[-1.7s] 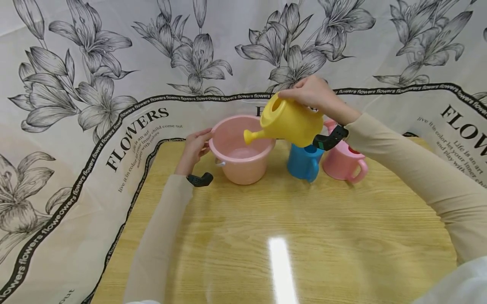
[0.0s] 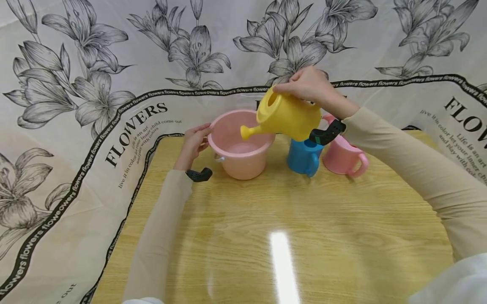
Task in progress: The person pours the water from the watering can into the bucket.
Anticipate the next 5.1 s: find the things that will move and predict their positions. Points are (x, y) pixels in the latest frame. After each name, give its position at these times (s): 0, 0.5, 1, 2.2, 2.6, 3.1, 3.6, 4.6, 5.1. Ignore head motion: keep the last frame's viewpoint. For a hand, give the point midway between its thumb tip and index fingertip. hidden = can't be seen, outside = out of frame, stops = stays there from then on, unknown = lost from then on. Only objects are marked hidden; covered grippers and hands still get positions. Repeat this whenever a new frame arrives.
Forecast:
right hand: (294, 92) (294, 92) (292, 94) (285, 96) (283, 96) (282, 97) (280, 97) stops

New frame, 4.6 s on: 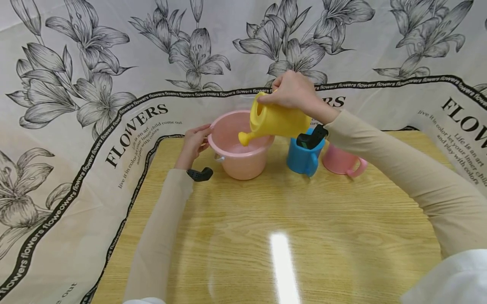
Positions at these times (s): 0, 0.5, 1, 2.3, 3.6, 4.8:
yellow watering can: (280, 117) (279, 119) (280, 118) (298, 126) (371, 152) (421, 166)
right hand: (277, 99) (277, 100) (280, 99) (322, 108) (409, 146) (461, 168)

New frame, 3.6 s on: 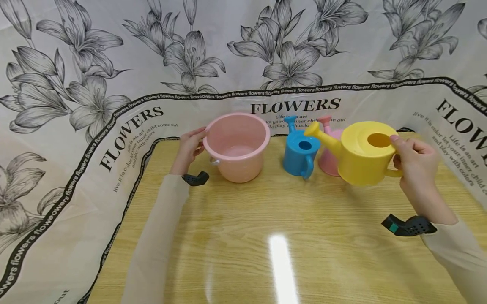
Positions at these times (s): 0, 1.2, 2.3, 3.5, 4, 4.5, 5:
yellow watering can: (365, 154) (415, 168) (393, 151) hidden (396, 153) stops
right hand: (403, 148) (454, 170) (422, 149) unknown

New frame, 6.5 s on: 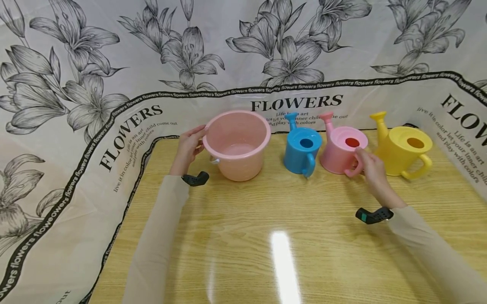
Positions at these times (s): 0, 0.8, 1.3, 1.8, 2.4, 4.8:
pink watering can: (344, 150) (347, 154) (349, 156) (350, 157) (351, 158) hidden
right hand: (361, 158) (365, 161) (367, 158) (368, 156) (373, 157) unknown

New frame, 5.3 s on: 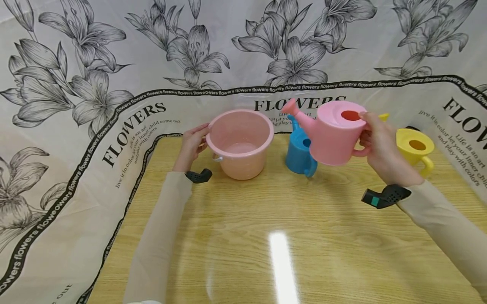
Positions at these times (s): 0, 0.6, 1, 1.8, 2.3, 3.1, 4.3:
pink watering can: (336, 133) (323, 129) (316, 130) (306, 128) (303, 126) (297, 125) (294, 124)
right hand: (364, 117) (348, 114) (338, 113) (326, 108) (324, 108) (318, 106) (311, 104)

